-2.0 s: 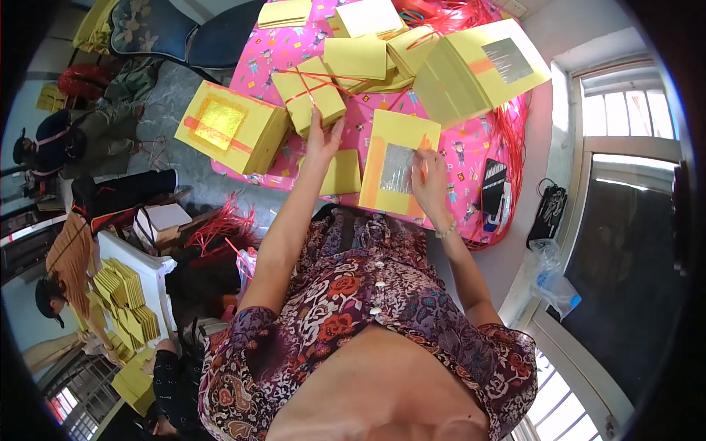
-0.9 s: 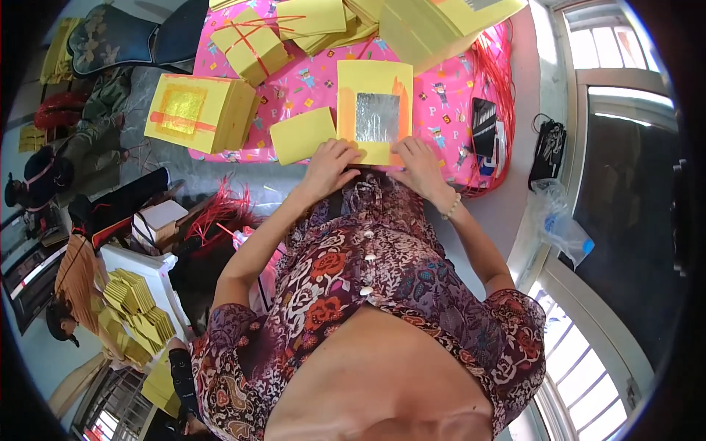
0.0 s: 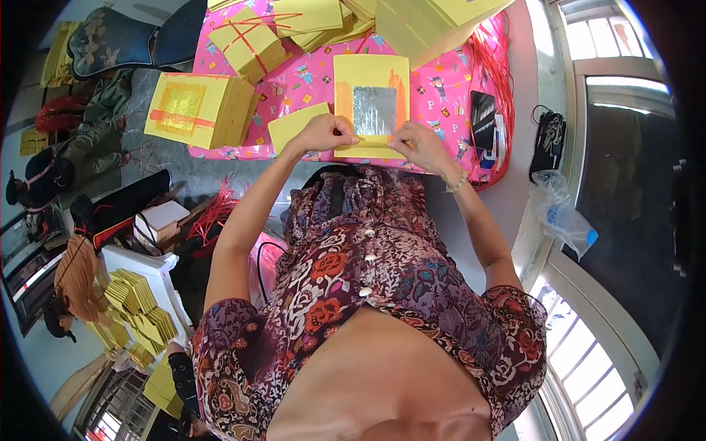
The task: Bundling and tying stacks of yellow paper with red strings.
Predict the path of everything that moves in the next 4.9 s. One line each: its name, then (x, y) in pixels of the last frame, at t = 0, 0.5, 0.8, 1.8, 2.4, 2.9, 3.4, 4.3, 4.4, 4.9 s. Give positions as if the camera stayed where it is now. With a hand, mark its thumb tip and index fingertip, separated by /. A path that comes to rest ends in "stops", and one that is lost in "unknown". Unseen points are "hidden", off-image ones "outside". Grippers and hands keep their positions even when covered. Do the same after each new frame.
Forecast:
yellow paper sheets with silver foil: (372, 106) (373, 105) (371, 101) (374, 80) (375, 80) (374, 81) (372, 81) (364, 73) (350, 73) (296, 137)
left hand: (356, 142)/(346, 144) (355, 141)/(345, 144) (357, 143)/(350, 143) (383, 129)/(383, 92) (385, 130)/(383, 92) (386, 134)/(381, 93) (367, 135)/(362, 92) (337, 78)/(331, 72) (320, 85)/(318, 73) (278, 153)/(274, 142)
right hand: (392, 146)/(397, 144) (391, 144)/(398, 143) (391, 134)/(399, 133) (379, 57)/(378, 52) (377, 59)/(375, 55) (386, 101)/(393, 100) (387, 107)/(391, 103) (379, 99)/(374, 85) (374, 101)/(371, 82) (384, 120)/(384, 103)

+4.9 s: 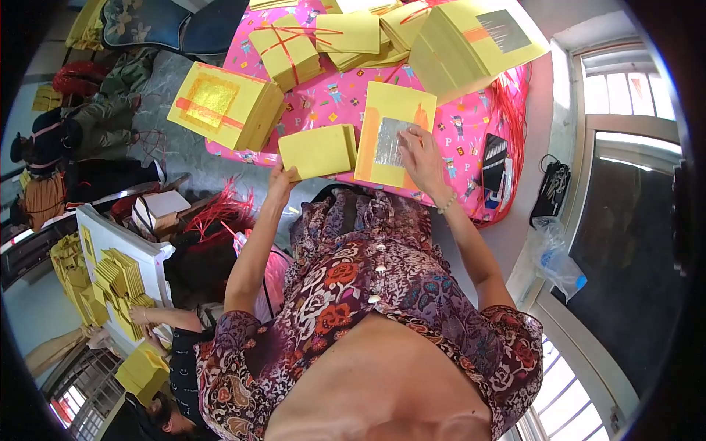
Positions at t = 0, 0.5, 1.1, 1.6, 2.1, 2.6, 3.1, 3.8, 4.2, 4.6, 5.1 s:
yellow paper sheets with silver foil: (394, 135) (394, 135) (394, 135) (395, 136) (395, 134) (397, 124) (401, 111) stops
left hand: (295, 165)/(292, 153) (302, 160)/(292, 151) (330, 163)/(329, 150) (353, 169)/(350, 158) (365, 182)/(369, 165) (375, 149)/(378, 127) (399, 157)/(407, 122) (404, 158)/(407, 122) (403, 162)/(405, 124) (391, 163)/(393, 123) (385, 134)/(382, 108)
right hand: (403, 150)/(406, 134) (402, 155)/(403, 139) (394, 191)/(399, 173) (398, 178)/(401, 177) (396, 173)/(399, 174) (409, 133)/(414, 131) (408, 91)/(416, 89) (404, 90)/(408, 85) (409, 138)/(415, 136) (410, 138)/(415, 136) (407, 143)/(410, 126)

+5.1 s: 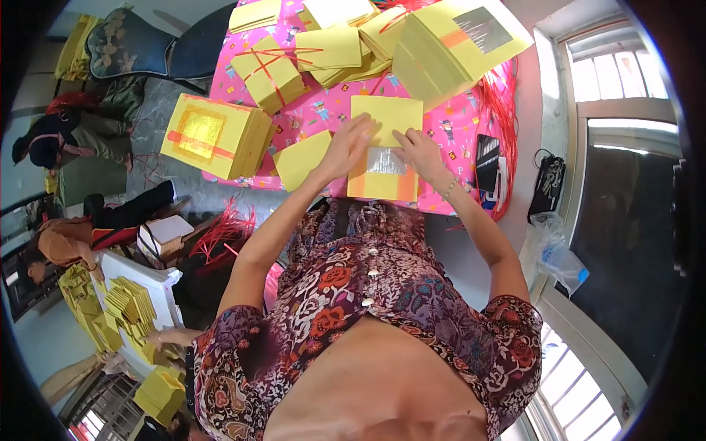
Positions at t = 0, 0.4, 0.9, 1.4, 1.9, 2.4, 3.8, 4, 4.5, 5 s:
yellow paper sheets with silver foil: (386, 121) (378, 117) (306, 158) stops
yellow paper sheets with silver foil: (384, 172) (384, 172) (384, 172) (384, 172) (384, 172) (381, 146) (383, 143) (382, 141) (388, 120) (387, 119)
left hand: (373, 146)/(368, 120) (356, 119)/(353, 115) (291, 174)/(287, 165) (295, 174)/(280, 166) (324, 175)/(311, 152) (330, 178)/(318, 152) (359, 192)/(364, 171) (361, 185)/(359, 163) (389, 168)/(394, 135) (390, 165)/(394, 132)
right hand: (396, 152)/(397, 135) (389, 144)/(388, 130) (392, 163)/(392, 148) (392, 170)/(392, 156) (390, 196)/(392, 172) (389, 196)/(391, 187) (389, 179)/(396, 181) (388, 173)/(396, 174) (392, 103)/(396, 98) (387, 101)/(388, 97)

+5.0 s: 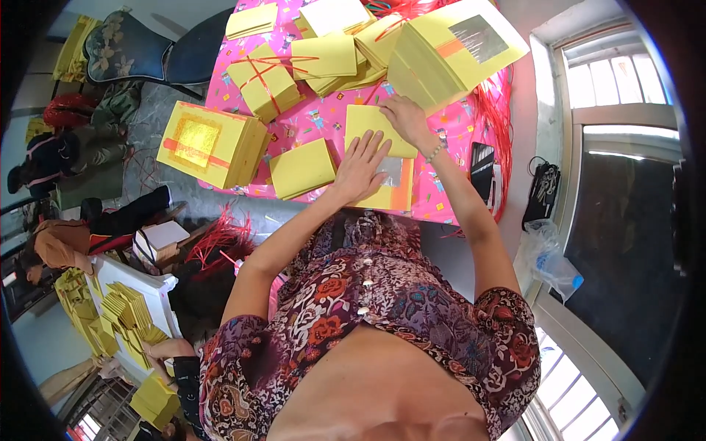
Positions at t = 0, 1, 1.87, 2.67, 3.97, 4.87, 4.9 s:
yellow paper sheets with silver foil: (382, 131) (382, 133) (381, 133) (337, 131) (302, 165) stops
yellow paper sheets with silver foil: (390, 184) (390, 184) (390, 184) (390, 184) (377, 159) stops
left hand: (384, 175)/(388, 141) (387, 179)/(387, 142) (375, 176)/(379, 142) (319, 141)/(320, 132) (328, 182)/(325, 171) (348, 194)/(348, 185) (348, 194)/(348, 185)
right hand: (382, 110)/(383, 106) (390, 151)/(396, 148) (389, 158)/(394, 151) (384, 150)/(383, 139) (385, 203)/(389, 195) (385, 191)/(391, 190) (386, 191)/(391, 190)

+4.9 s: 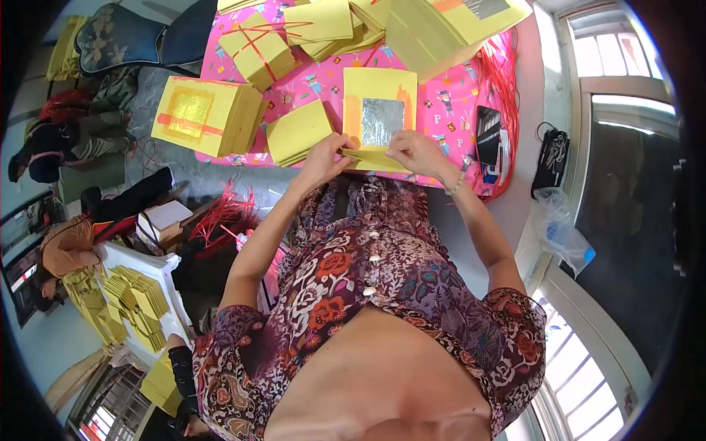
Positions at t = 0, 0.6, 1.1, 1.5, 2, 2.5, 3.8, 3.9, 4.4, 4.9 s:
yellow paper sheets with silver foil: (379, 116) (380, 115) (381, 115) (380, 105) (383, 92) (382, 93) (382, 94) (381, 94) (380, 89) (333, 100)
left hand: (350, 159)/(350, 150) (352, 159)/(352, 150) (353, 160)/(353, 148) (357, 135)/(345, 110) (387, 141)/(392, 103) (390, 142)/(391, 103) (374, 147)/(368, 107) (373, 145)/(368, 107) (353, 95)/(334, 87) (305, 115)/(301, 103)
right hand: (390, 155)/(396, 154) (389, 155)/(396, 155) (389, 152)/(397, 152) (392, 117)/(398, 117) (388, 71)/(393, 66) (384, 75)/(384, 71) (395, 122)/(399, 114) (394, 123)/(397, 111) (396, 118)/(394, 106) (390, 119)/(393, 98)

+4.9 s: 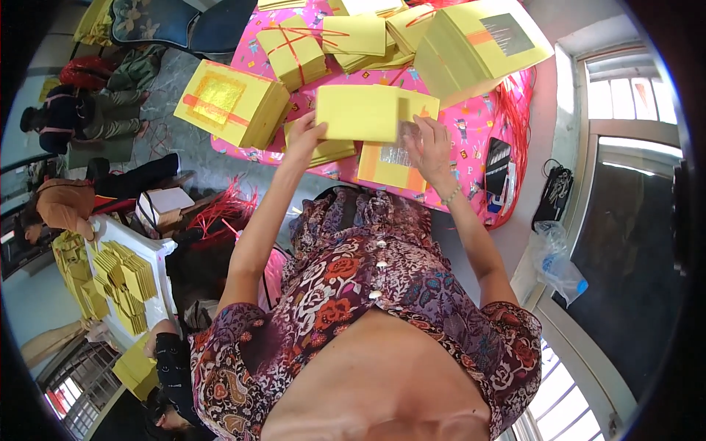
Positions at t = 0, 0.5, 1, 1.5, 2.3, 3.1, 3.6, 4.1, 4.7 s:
yellow paper sheets with silver foil: (356, 112) (323, 137) stops
yellow paper sheets with silver foil: (396, 152) (396, 152) (396, 152) (409, 135) (408, 135) (416, 113) (409, 111) stops
left hand: (326, 123)/(324, 110) (296, 151)/(288, 142) (305, 144)/(311, 131) (366, 186)/(367, 166) (364, 181)/(367, 166) (398, 172)/(413, 141) unknown
right hand: (408, 139)/(415, 119) (406, 164)/(407, 150) (402, 186)/(405, 170) (402, 184)/(403, 180) (402, 176)/(404, 176) (419, 111)/(424, 110) (410, 95)/(412, 91) (409, 94)/(408, 91) (412, 95)/(414, 90)

